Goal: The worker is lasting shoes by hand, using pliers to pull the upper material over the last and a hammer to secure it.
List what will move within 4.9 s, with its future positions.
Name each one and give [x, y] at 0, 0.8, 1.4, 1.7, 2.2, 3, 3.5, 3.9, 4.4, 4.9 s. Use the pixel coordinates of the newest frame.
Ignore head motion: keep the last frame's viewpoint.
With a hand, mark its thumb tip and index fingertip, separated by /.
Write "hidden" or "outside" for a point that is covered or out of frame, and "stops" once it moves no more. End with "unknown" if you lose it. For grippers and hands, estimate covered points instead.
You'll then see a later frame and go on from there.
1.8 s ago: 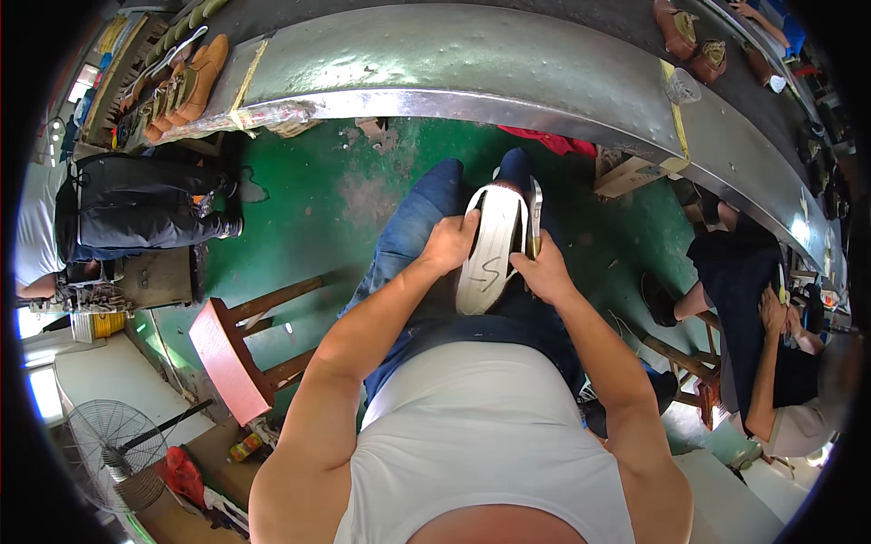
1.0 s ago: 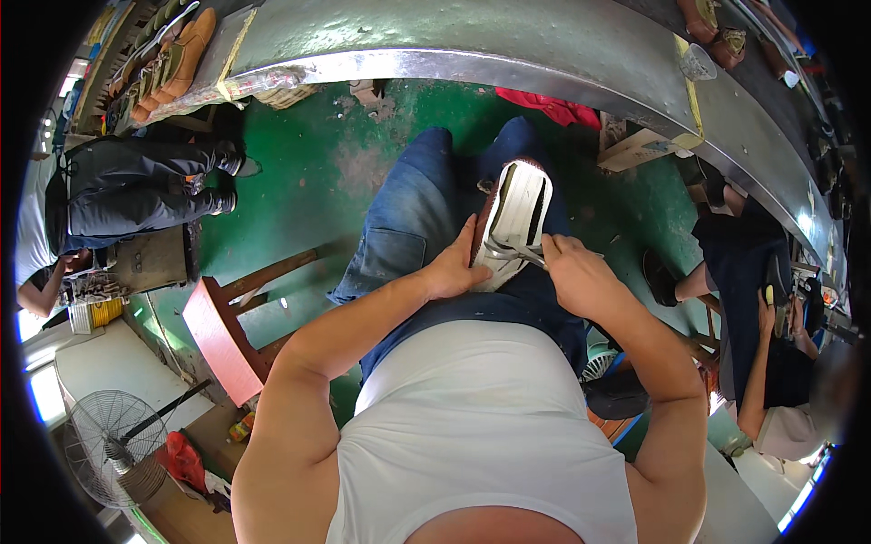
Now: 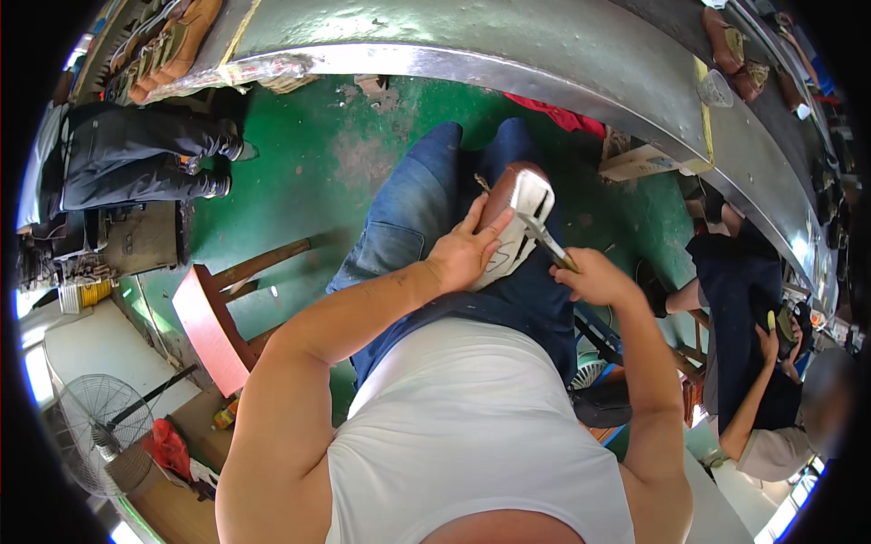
metal lasting pliers with hammer head: [547, 242] [560, 251] [546, 255] [538, 244] [515, 237] [542, 206] [529, 266] [502, 261] [522, 284] [505, 292]
brown shoe with white insole marked S: [513, 222] [513, 214] [508, 223] [512, 227] [499, 221] [502, 228] [498, 227] [494, 227] [506, 232] [499, 231]
left hand: [496, 242]/[509, 208] [479, 261]/[477, 199] [495, 238]/[490, 213] [493, 234]/[490, 223] [498, 198]/[505, 180] [507, 216]/[501, 179] [510, 219]/[506, 200] [507, 217]/[502, 200] [503, 250]/[500, 202] [504, 244]/[495, 200]
right hand: [555, 273]/[559, 265] [544, 285]/[548, 272] [553, 289]/[557, 259] [547, 279]/[551, 265] [513, 266]/[516, 261] [546, 220]/[539, 238] [545, 292]/[546, 279] [530, 281]/[528, 263] [545, 307]/[544, 289] [537, 310]/[536, 293]

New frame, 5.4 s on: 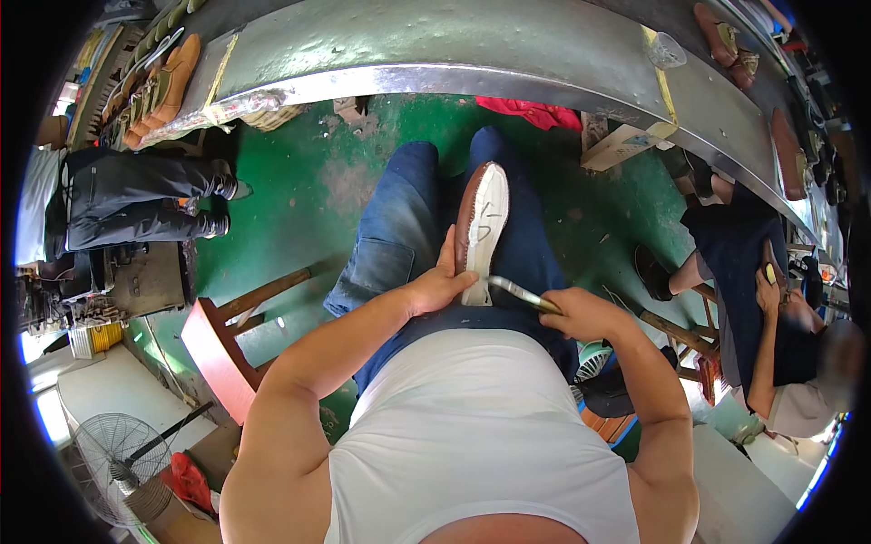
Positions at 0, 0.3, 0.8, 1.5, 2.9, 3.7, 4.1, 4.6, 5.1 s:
metal lasting pliers with hammer head: [523, 294] [501, 241] outside [529, 6] [474, 242] [536, 188] [472, 242] [424, 222] [441, 224]
brown shoe with white insole marked S: [482, 231] [477, 230] outside outside stops
brown shoe with white insole marked S: hidden hidden outside outside [460, 260] [456, 244] [404, 242] [377, 252] [384, 242]
left hand: [476, 274]/[450, 226] [469, 269]/[452, 222] outside outside [447, 295]/[445, 240] [494, 205]/[480, 178] [414, 213]/[407, 161] [374, 206]/[373, 176] [379, 194]/[380, 171]
right hand: [537, 316]/[542, 311] [515, 263]/[524, 256] [548, 12]/outside [543, 17]/outside [486, 260]/[498, 231] [529, 222]/[543, 204] [480, 288]/[470, 275] [434, 253]/[437, 251] [468, 254]/[470, 241]

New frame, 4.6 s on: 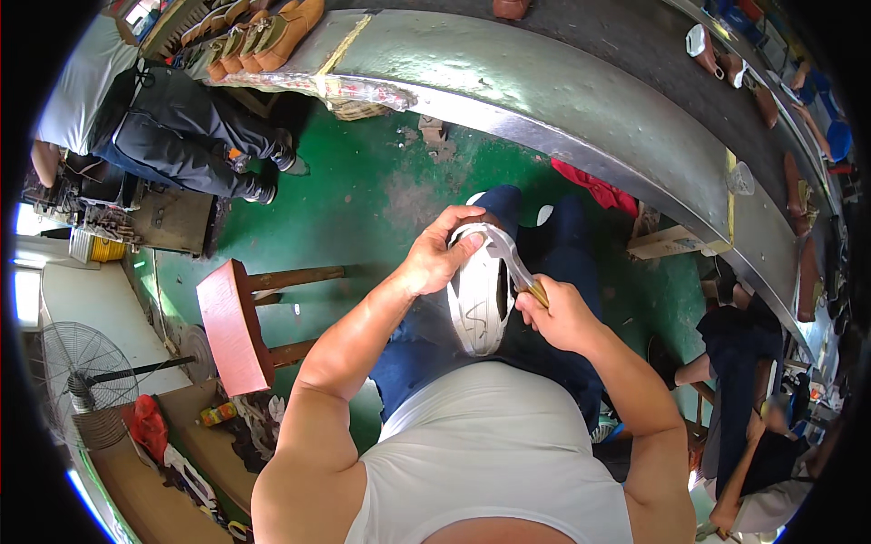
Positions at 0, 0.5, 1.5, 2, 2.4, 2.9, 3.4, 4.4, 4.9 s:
metal lasting pliers with hammer head: [517, 269] [530, 275] [588, 342] [589, 241] [584, 240] [590, 306] [563, 315] [587, 288] [590, 289]
brown shoe with white insole marked S: [480, 286] [486, 278] [504, 308] [515, 296] [538, 254] [552, 293] [558, 295] [560, 286] [560, 286]
left hand: [480, 240]/[483, 211] [487, 231]/[489, 208] [503, 359]/[518, 347] [516, 336]/[522, 300] [520, 251]/[517, 247] [533, 301]/[542, 281] [537, 287]/[547, 279] [541, 293]/[553, 258] [540, 294]/[560, 264]
right hand: [520, 300]/[520, 298] [548, 309]/[552, 298] [527, 335]/[551, 317] [541, 299]/[550, 263] [539, 280]/[564, 258] [586, 333]/[585, 319] [582, 338]/[586, 328] [600, 309]/[603, 303] [600, 309]/[604, 302]

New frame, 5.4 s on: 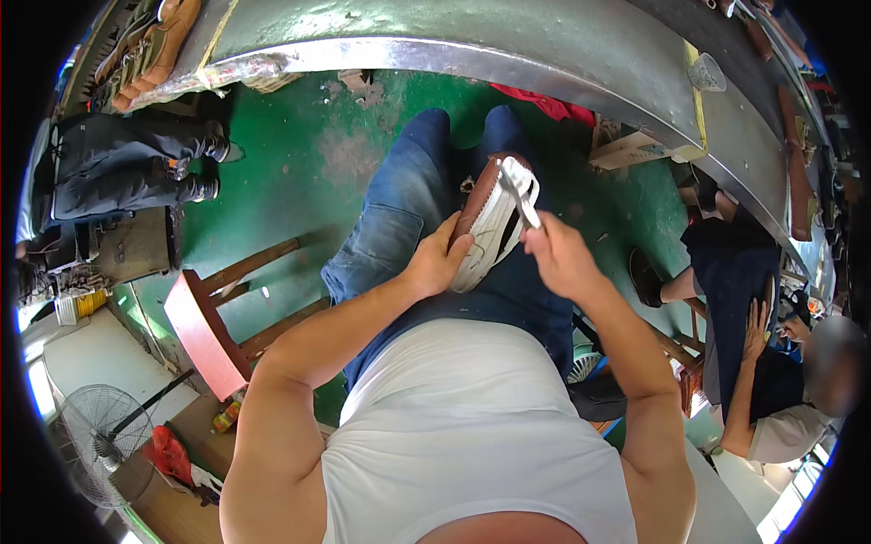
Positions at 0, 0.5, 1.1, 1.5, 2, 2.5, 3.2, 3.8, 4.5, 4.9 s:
metal lasting pliers with hammer head: [524, 207] [557, 241] [507, 192] [513, 200] [619, 231] [569, 261] [508, 220] [511, 220] [507, 231] [551, 244]
brown shoe with white insole marked S: [491, 222] [488, 214] [462, 241] [459, 244] [461, 217] [471, 217] [491, 222] [485, 224] stops
left hand: [467, 238]/[453, 210] [461, 250]/[464, 190] [436, 275]/[456, 236] [428, 270]/[439, 222] [415, 241]/[436, 182] [509, 164]/[500, 145] [472, 206]/[458, 217] [467, 184]/[490, 192] [490, 185]/[494, 184] [502, 189]/[498, 189]
right hand: [524, 233]/[532, 235] [549, 278]/[552, 260] [541, 177]/[522, 148] [552, 185]/[556, 179] [612, 255]/[608, 257] [560, 292]/[556, 278] [521, 252]/[519, 253] [523, 247]/[534, 245] [499, 245]/[497, 263] [550, 250]/[539, 265]

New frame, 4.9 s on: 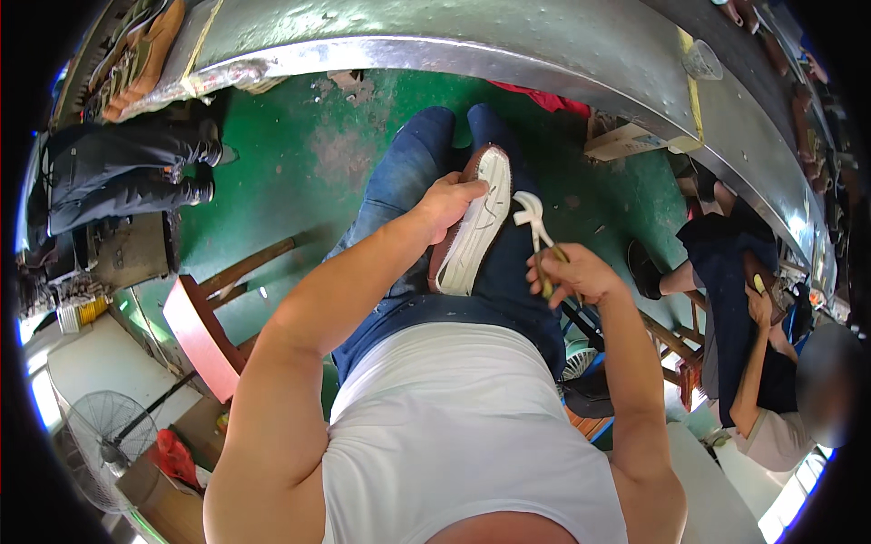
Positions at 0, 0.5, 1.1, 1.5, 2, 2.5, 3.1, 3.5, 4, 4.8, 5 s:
metal lasting pliers with hammer head: [540, 238] [522, 191] [498, 239] [504, 259] [488, 298] [517, 253] [556, 192] [506, 271] stops
brown shoe with white insole marked S: [472, 222] [473, 224] [473, 222] [476, 222] [476, 222] [480, 218] [469, 217] [456, 113] [459, 110] [459, 96] [462, 97]
left hand: [488, 183]/[486, 183] [495, 197]/[484, 189] [490, 198]/[483, 187] [488, 228]/[480, 186] [482, 233]/[452, 183] [473, 263]/[443, 208] [449, 248]/[440, 204] [395, 114]/[471, 127] [388, 100]/[469, 109] [393, 80]/[470, 75] [400, 87]/[474, 83]
right hand: [539, 244]/[529, 260] [526, 220]/[537, 229] [526, 259]/[526, 243] [528, 282]/[529, 268] [522, 313]/[524, 308] [524, 295]/[536, 293] [550, 209]/[538, 227] [512, 304]/[527, 286] [507, 282]/[515, 262] [472, 205]/[505, 129] [473, 215]/[509, 127]

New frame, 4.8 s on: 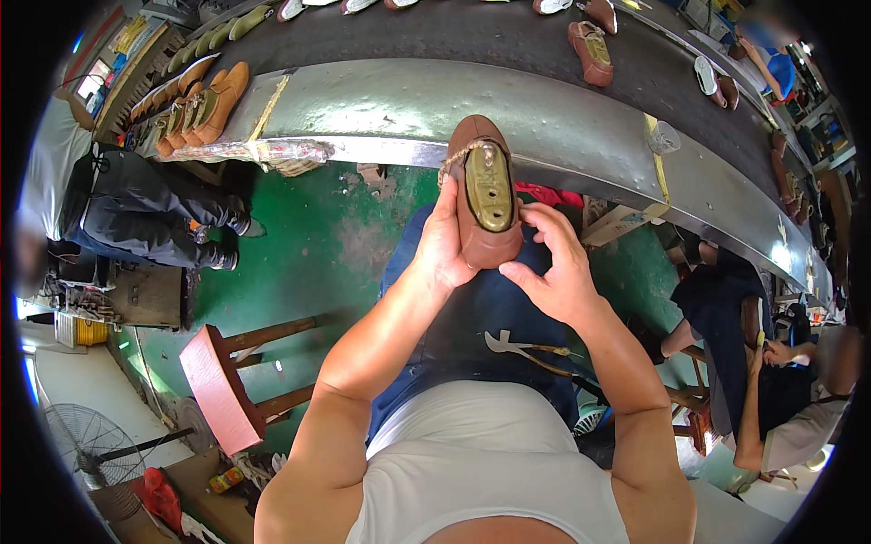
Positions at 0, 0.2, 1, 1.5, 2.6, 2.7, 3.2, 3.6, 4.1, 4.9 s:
metal lasting pliers with hammer head: [523, 350] [523, 350] [523, 350] [523, 350] [523, 350] [523, 350] [511, 354] [544, 331] [520, 231] [517, 303]
brown shoe with white insole marked S: [483, 193] [486, 194] [590, 58] stops
brown shoe with white insole marked 2: hidden hidden outside outside [401, 20] [370, 32] [375, 99] [455, 172] [494, 292] [495, 289]
brown shoe with white insole: hidden hidden outside outside [373, 18] [344, 39] [327, 94] stops
left hand: [445, 176]/[499, 175] [450, 182]/[500, 181] [456, 247]/[463, 251] [416, 57]/[418, 61] [377, 37]/[354, 49] [343, 63]/[321, 82] [411, 86]/[393, 71] [448, 146]/[441, 111] [485, 276]/[488, 228] [492, 257]/[493, 233]
right hand: [505, 267]/[527, 211] [504, 277]/[528, 211] [555, 94]/[563, 88] [564, 96]/[569, 90] [559, 99]/[563, 93] [560, 93]/[565, 83] [532, 356]/[539, 339] [561, 351]/[550, 345] [511, 268]/[513, 239] [521, 319]/[510, 319]

